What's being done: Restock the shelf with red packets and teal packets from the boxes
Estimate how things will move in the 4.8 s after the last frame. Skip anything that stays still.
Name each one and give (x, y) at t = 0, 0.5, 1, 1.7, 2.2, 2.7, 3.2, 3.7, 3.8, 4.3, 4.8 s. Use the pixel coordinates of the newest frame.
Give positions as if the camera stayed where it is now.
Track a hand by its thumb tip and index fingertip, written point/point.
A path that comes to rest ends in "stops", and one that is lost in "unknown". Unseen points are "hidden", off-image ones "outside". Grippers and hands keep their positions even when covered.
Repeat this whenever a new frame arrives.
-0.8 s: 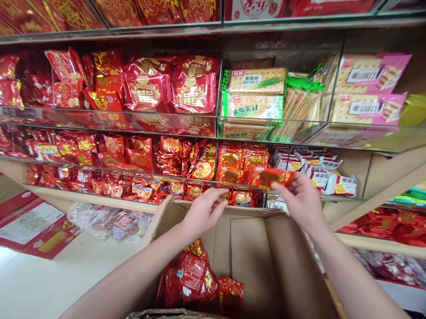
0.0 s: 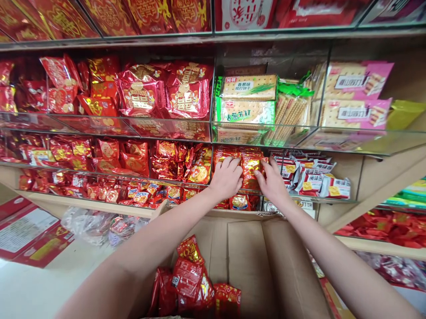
red and gold snack packet: (227, 298) (227, 298) (227, 298) (220, 297) (220, 239) (226, 229) (227, 216) (247, 172) (238, 164) (231, 164) (228, 168)
left hand: (245, 179)/(244, 170) (244, 182)/(244, 161) (239, 192)/(235, 168) (219, 254)/(230, 250) (218, 243)/(222, 232) (222, 233)/(220, 228) (219, 213)/(212, 215) (218, 220)/(219, 213) (221, 211)/(226, 201) (232, 188)/(228, 168) (243, 181)/(244, 163)
right hand: (255, 172)/(259, 160) (249, 180)/(260, 161) (245, 185)/(247, 169) (234, 307)/(228, 302) (228, 236)/(230, 230) (230, 237)/(227, 225) (241, 214)/(242, 209) (251, 178)/(254, 166) (248, 166)/(247, 155) (237, 168)/(237, 168) (248, 171)/(249, 159)

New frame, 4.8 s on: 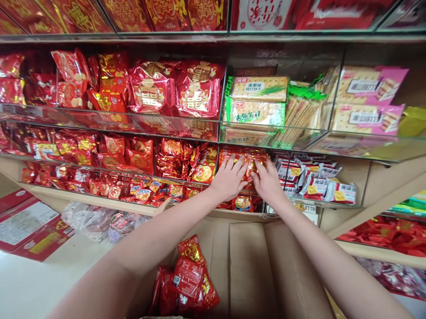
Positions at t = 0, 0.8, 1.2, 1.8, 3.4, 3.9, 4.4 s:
red and gold snack packet: (188, 278) (188, 278) (193, 294) (215, 254) hidden hidden hidden
left hand: (248, 182)/(250, 163) (202, 272)/(213, 254) (196, 288)/(197, 270) (219, 235)/(220, 236) (207, 265)/(209, 261) (199, 276)/(204, 258) (193, 282)/(197, 259)

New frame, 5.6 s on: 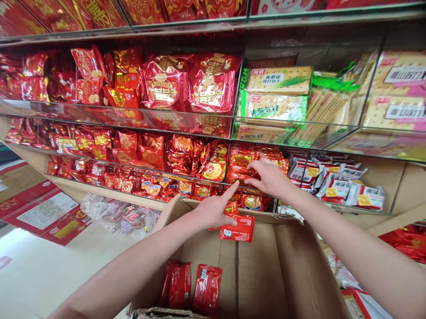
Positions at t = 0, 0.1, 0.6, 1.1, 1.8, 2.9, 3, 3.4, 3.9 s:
red and gold snack packet: (226, 213) (229, 206) (228, 207) (220, 208) (220, 207) (219, 210) (220, 211) (235, 223) (247, 215)
red and gold snack packet: (238, 229) (240, 222) (240, 219) (237, 217) (236, 217) (237, 220) (237, 221) (253, 239) (267, 233)
left hand: (237, 224)/(235, 182) (239, 218)/(234, 176) (239, 214)/(232, 173) (239, 214)/(235, 170) (238, 214)/(235, 169) (240, 216)/(237, 170) (239, 217)/(236, 171) (256, 234)/(262, 185) (270, 227)/(264, 177)
right hand: (245, 181)/(247, 171) (245, 178)/(247, 169) (253, 164)/(251, 161) (251, 154)/(250, 153) (243, 150)/(240, 145) (266, 182)/(266, 164) (266, 182)/(269, 162) (266, 182)/(271, 171) (291, 172)/(289, 163)

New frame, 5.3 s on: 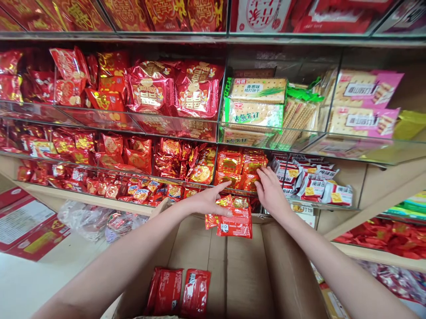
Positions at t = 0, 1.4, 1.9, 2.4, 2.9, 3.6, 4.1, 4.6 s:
red and gold snack packet: (218, 215) (225, 203) (232, 205) (286, 180) (235, 202) (262, 163) (255, 164) (252, 163)
red and gold snack packet: (235, 223) (201, 231) (214, 240) (216, 250) (221, 236) (221, 254) (222, 264) (225, 243)
left hand: (233, 217)/(231, 180) (213, 196)/(219, 225) (227, 211)/(235, 218) (231, 223)/(235, 214) (233, 208)/(237, 207) (235, 226)/(238, 229) (237, 236)/(240, 242) (225, 227)/(227, 228)
right hand: (256, 182)/(254, 170) (247, 206)/(242, 200) (250, 206)/(250, 193) (279, 192)/(291, 173) (249, 217)/(250, 205) (273, 164)/(270, 162) (260, 152)/(261, 152) (254, 148)/(254, 149)

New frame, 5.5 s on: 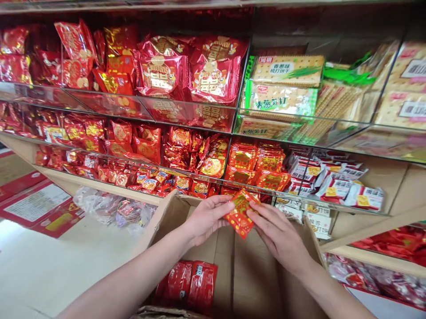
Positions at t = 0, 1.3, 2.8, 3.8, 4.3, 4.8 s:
red and gold snack packet: (242, 213) (267, 161) (271, 163) hidden hidden hidden
red and gold snack packet: (178, 282) hidden (230, 230) (241, 149) hidden hidden
right hand: (259, 229)/(248, 213) (267, 152)/(270, 147) (243, 243)/(243, 217) (241, 136)/(237, 133) unknown

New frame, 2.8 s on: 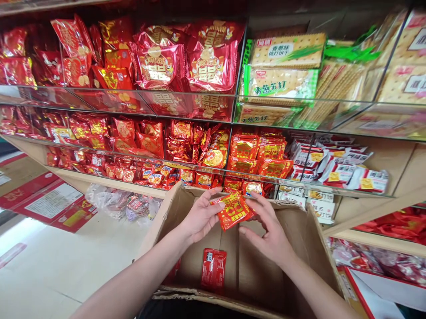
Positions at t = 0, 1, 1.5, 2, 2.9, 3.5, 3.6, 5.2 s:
red and gold snack packet: (232, 211) (241, 138) hidden hidden (242, 141) (248, 152) (250, 151) hidden
left hand: (227, 204)/(223, 188) (181, 188)/(181, 184) (181, 188)/(181, 186) (180, 189)/(182, 186) (181, 190)/(184, 185) (267, 130)/(260, 140) (269, 130)/(259, 137) unknown
right hand: (245, 225)/(245, 202) (241, 125)/(237, 123) unknown

